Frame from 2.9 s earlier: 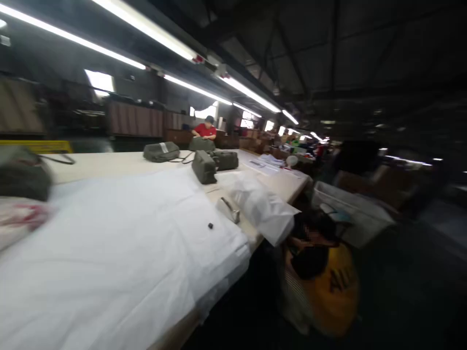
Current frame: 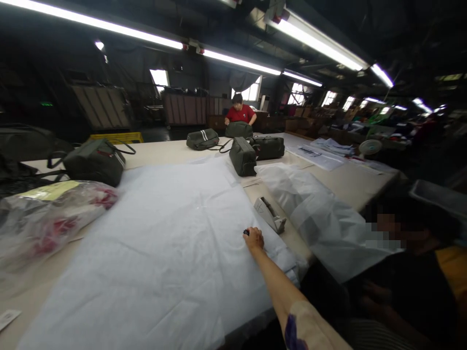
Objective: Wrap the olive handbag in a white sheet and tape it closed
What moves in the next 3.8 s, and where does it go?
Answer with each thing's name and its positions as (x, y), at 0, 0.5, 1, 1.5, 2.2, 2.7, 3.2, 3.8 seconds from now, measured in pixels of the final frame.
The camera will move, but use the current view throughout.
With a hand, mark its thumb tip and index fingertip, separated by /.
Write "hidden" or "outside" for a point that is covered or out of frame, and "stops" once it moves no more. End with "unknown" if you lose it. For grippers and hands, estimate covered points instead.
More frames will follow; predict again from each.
small black tape spool core: (247, 232) (273, 260) outside outside hidden hidden (285, 330) (273, 309)
roll of clear tape: hidden hidden (325, 272) (325, 272) (216, 210) (224, 228) (265, 312) (266, 306)
right hand: (245, 235)/(245, 231) (269, 262)/(268, 260) outside outside unknown

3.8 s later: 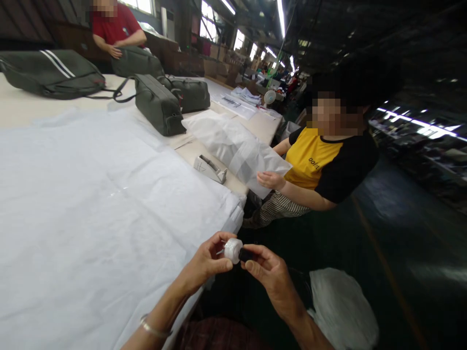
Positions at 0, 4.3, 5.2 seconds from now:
small black tape spool core: (246, 256) hidden (187, 259)
roll of clear tape: (233, 250) (183, 243) (201, 241)
left hand: (233, 265)/(235, 239) (150, 279)/(164, 251) (179, 266)/(183, 250)
right hand: (246, 263)/(245, 248) (165, 255)/(172, 236) (187, 264)/(194, 242)

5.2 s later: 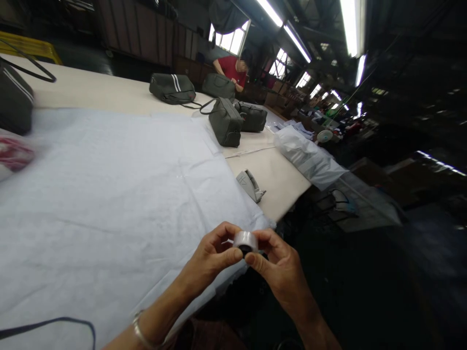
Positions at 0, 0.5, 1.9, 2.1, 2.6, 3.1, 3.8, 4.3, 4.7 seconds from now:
small black tape spool core: (245, 250) (238, 241) hidden hidden (237, 267) (235, 245) (243, 257) (229, 296) (217, 267)
roll of clear tape: (246, 243) (238, 236) (253, 250) (246, 253) (239, 259) (239, 243) (247, 257) (229, 292) (217, 265)
left hand: (243, 251)/(241, 241) (235, 240)/(233, 226) (238, 259)/(246, 233) (239, 256)/(243, 234) (233, 265)/(234, 253) (234, 243)/(239, 234) (246, 258)/(250, 245) (223, 281)/(244, 283) (206, 258)/(226, 250)
right hand: (245, 254)/(249, 240) (242, 247)/(245, 225) (259, 245)/(253, 239) (258, 246)/(249, 243) (243, 272)/(245, 257) (233, 256)/(243, 246) (255, 255)/(252, 260) (243, 258)/(242, 268) (248, 253)/(239, 249)

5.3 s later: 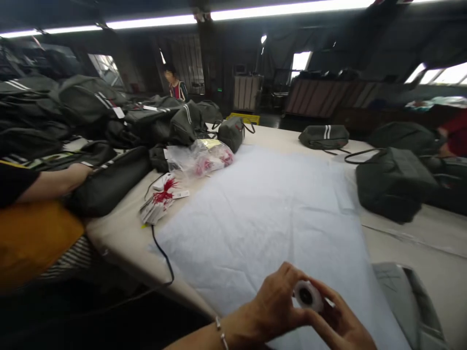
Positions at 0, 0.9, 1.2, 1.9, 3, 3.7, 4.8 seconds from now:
small black tape spool core: (306, 296) (364, 331) (420, 342) hidden hidden hidden hidden
roll of clear tape: (308, 296) (368, 334) (424, 344) (426, 293) (426, 294) stops
left hand: (323, 324)/(313, 287) (375, 349)/(370, 326) (364, 336)/(365, 295) (308, 312)/(311, 288) (308, 312)/(312, 289) (308, 315)/(309, 287) (307, 312)/(309, 287)
right hand: (312, 304)/(311, 283) outside/(365, 317) (441, 348)/(422, 328) (428, 296)/(427, 288) (431, 299)/(426, 299) (449, 318)/(451, 320) outside

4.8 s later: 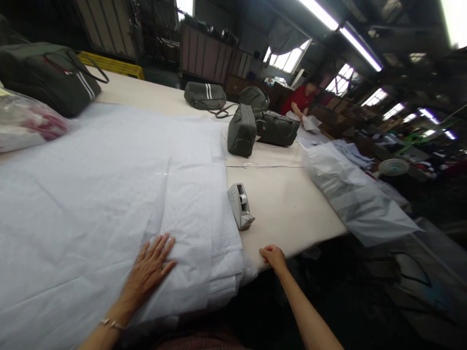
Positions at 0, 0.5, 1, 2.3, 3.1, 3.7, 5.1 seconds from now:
left hand: (173, 262)/(174, 240) (173, 261)/(173, 240) (179, 268)/(179, 245) outside/(107, 316) outside/(113, 325) (87, 339)/(125, 312) (94, 335)/(106, 313)
right hand: (260, 249)/(265, 252) (272, 266)/(272, 263) unknown

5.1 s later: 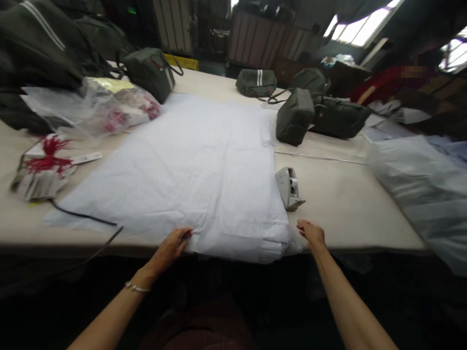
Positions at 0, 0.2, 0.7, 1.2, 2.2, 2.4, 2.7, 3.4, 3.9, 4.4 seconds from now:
strip of clear tape: (298, 226) (238, 242) (194, 245) (193, 242) hidden hidden hidden hidden hidden hidden
strip of clear tape: hidden hidden hidden hidden hidden hidden hidden hidden (303, 198) (300, 211)
left hand: (186, 241)/(191, 232) (185, 243)/(192, 232) (183, 245)/(194, 230) (184, 244)/(195, 231) (187, 234)/(192, 230) (186, 232)/(190, 229) (189, 232)/(190, 230) (191, 231)/(189, 230) stops
right hand: (296, 212)/(295, 217) (241, 239)/(242, 239) (198, 244)/(198, 249) (198, 243)/(208, 245) (310, 198)/(308, 203) unknown

